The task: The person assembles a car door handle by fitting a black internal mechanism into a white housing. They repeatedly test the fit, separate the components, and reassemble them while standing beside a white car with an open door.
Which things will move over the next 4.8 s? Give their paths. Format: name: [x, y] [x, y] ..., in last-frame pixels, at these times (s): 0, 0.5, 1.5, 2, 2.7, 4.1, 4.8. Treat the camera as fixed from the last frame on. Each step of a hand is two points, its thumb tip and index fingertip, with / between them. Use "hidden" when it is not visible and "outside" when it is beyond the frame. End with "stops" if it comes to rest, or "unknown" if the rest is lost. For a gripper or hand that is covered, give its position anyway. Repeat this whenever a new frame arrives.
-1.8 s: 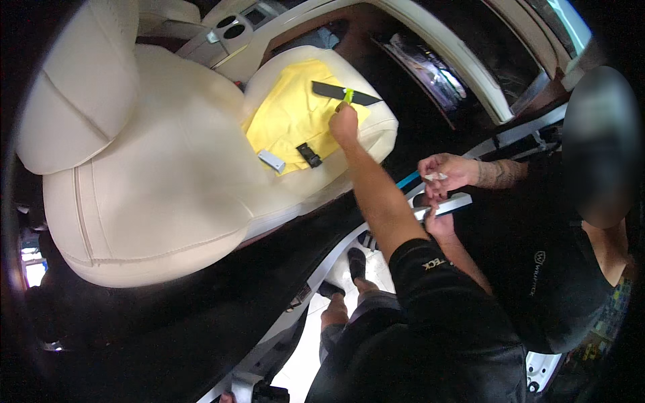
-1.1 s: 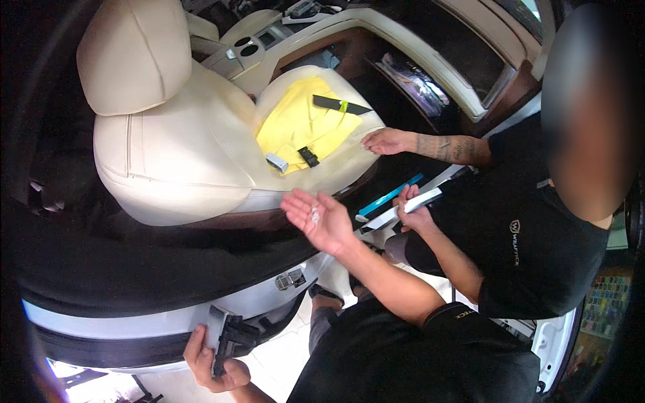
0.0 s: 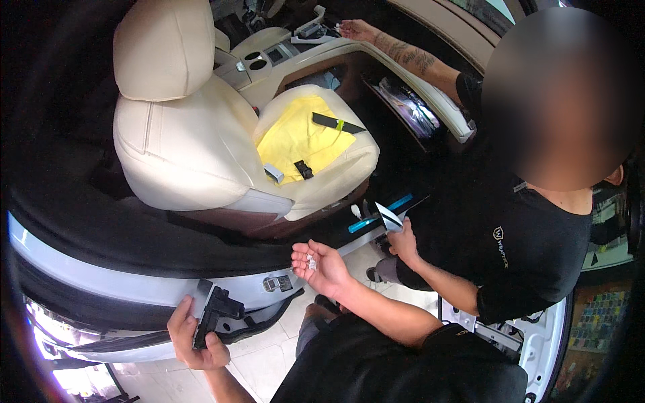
small white plastic clips: [311, 262] [315, 261] [316, 267] hidden hidden [351, 221] [354, 221]
right hand: [310, 241]/[295, 248] [311, 244]/[298, 246] [310, 252]/[301, 248] [319, 64]/[317, 77] [310, 223]/[300, 222] [364, 209]/[354, 189] [365, 210]/[361, 195]

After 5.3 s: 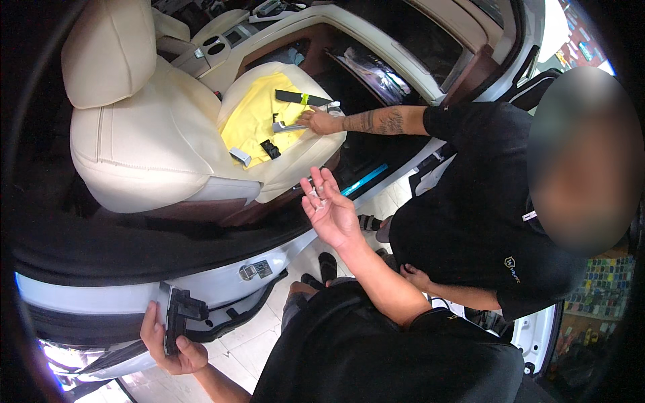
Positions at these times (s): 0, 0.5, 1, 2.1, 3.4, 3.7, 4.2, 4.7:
black door handle mechanism: [182, 314] [183, 314] [184, 314] [183, 312] [353, 398] [434, 398] [407, 385] [341, 365]
white rectangular housing: [165, 308] [165, 308] [166, 307] [166, 305] outside [441, 401] [405, 393] [328, 368]
small white plastic clips: [319, 199] [320, 194] [317, 192] [320, 202] [329, 295] [361, 346] [363, 320] hidden
left hand: [176, 339]/[153, 322] [178, 338]/[153, 321] [179, 339]/[154, 321] [183, 337]/[159, 321] [369, 396]/outside [447, 391]/outside [423, 385]/[409, 395] [349, 378]/[323, 375]
right hand: [329, 185]/[323, 171] [328, 181]/[322, 170] [324, 181]/[317, 168] [320, 194]/[313, 190] [307, 307]/[314, 323] [339, 358]/[350, 365] [351, 331]/[357, 335] [333, 280]/[326, 285]

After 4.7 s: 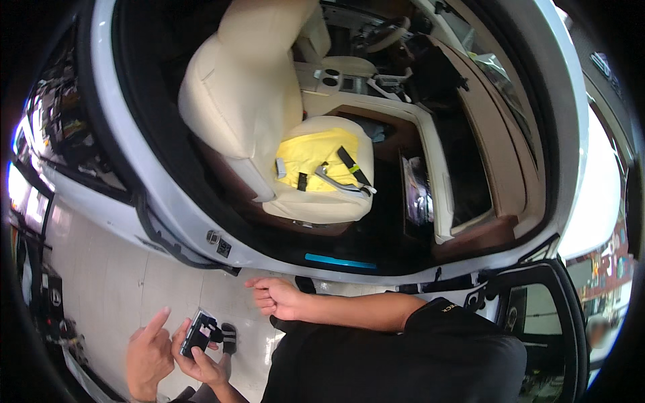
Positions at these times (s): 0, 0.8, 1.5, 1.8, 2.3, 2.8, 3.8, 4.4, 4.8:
black door handle mechanism: [202, 334] [260, 175] hidden hidden hidden hidden hidden [266, 130] [258, 142]
white rectangular housing: [192, 326] [252, 165] hidden hidden hidden hidden hidden [255, 122] [247, 133]
long white curved handle trim: [383, 92] [383, 92] [383, 92] [383, 92] [383, 92] [383, 92] [392, 70] [382, 78] [382, 92]
left hand: [197, 347]/[185, 329] [279, 189]/[265, 178] [299, 84]/[291, 76] [298, 79]/[291, 72] [292, 83]/[285, 76] [279, 100]/[270, 92] [239, 152]/[227, 144] [262, 127]/[249, 120] [248, 141]/[240, 127]
right hand: [254, 287]/[247, 286] [379, 148]/[374, 147] [353, 160]/[353, 157] [355, 161]/[353, 159] [356, 156]/[355, 155] [386, 83]/[387, 83] [385, 63]/[391, 67] [376, 72]/[381, 73] [376, 90]/[379, 91]

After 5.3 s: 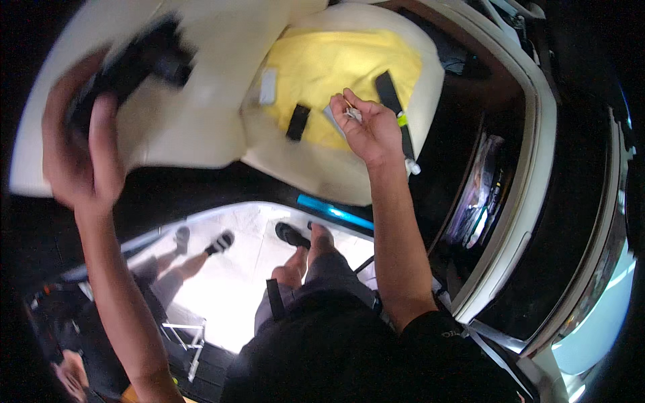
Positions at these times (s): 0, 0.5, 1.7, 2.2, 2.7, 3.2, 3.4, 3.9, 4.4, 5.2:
black door handle mechanism: [141, 62] [221, 323] outside outside outside outside outside outside outside outside
white rectangular housing: [167, 250] [212, 316] outside outside outside outside outside outside outside outside
small white plastic clips: [354, 114] [317, 189] hidden hidden hidden hidden hidden hidden hidden hidden
long white curved handle trim: [497, 20] [516, 37] hidden hidden hidden hidden hidden hidden hidden hidden
left hand: [95, 106]/[87, 68] [211, 334]/[204, 321] outside outside outside outside outside outside outside outside
right hand: [357, 100]/[347, 92] [331, 181]/[312, 161] [413, 231]/[410, 230] [421, 216]/[417, 209] [414, 216]/[410, 210] [414, 219]/[412, 213] [412, 222]/[410, 216] [414, 221]/[410, 217] [407, 222]/[403, 216] [391, 233]/[388, 229]

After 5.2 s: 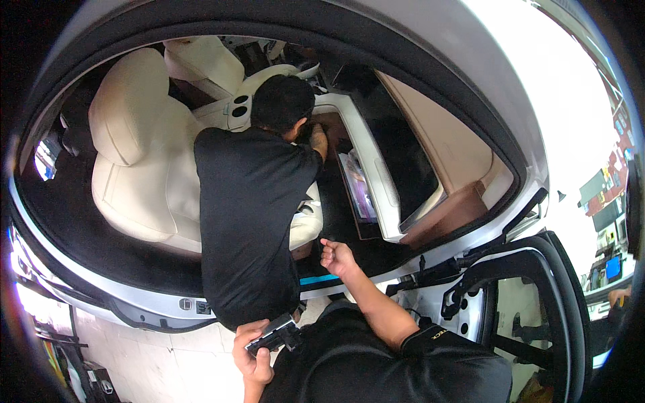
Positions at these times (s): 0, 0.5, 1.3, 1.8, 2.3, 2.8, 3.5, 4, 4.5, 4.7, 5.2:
black door handle mechanism: [278, 335] [291, 336] [219, 334] [213, 385] [213, 389] [197, 387] [200, 386] [201, 388] [207, 390] [207, 394] [195, 368]
white rectangular housing: [269, 331] [282, 331] [205, 327] [201, 380] [198, 380] [187, 383] [192, 388] [196, 393] [199, 391] [195, 391] [202, 387]
left hand: [265, 348]/[257, 331] [278, 344]/[269, 328] [205, 350]/[200, 329] [206, 402]/[194, 387] [208, 401]/[193, 387] [194, 398]/[185, 381] [213, 399]/[188, 385] outside/[188, 386] outside/[194, 388] outside/[191, 394] [215, 391]/[181, 377]
right hand: [328, 242]/[323, 241] [331, 252]/[327, 250] [232, 332]/[223, 316] [210, 354]/[206, 353] [210, 376]/[198, 354] [210, 367]/[194, 342] [210, 372]/[183, 368] [211, 379]/[186, 369] [217, 378]/[191, 372] [218, 381]/[192, 380] [203, 374]/[188, 354]

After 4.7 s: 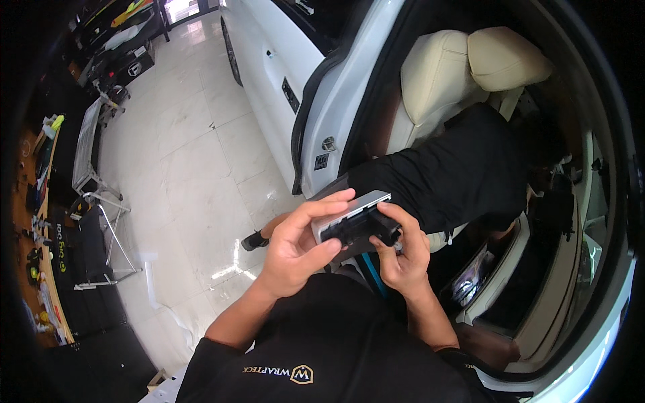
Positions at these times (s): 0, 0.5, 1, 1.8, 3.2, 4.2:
black door handle mechanism: [359, 228] [394, 207] [369, 218] [350, 211] [383, 222] [412, 230]
white rectangular housing: [350, 209] [345, 213] [334, 221] [342, 226] [382, 211] [412, 220]
left hand: [328, 230]/[339, 203] [350, 233]/[343, 181] [360, 241]/[354, 198] [342, 220]/[331, 186] [377, 215]/[372, 190] [412, 212]/[409, 198]
right hand: [371, 235]/[377, 206] [401, 221]/[404, 195] [382, 232]/[388, 206] [376, 235]/[381, 198] [452, 239]/[447, 236] [433, 231]/[408, 240]

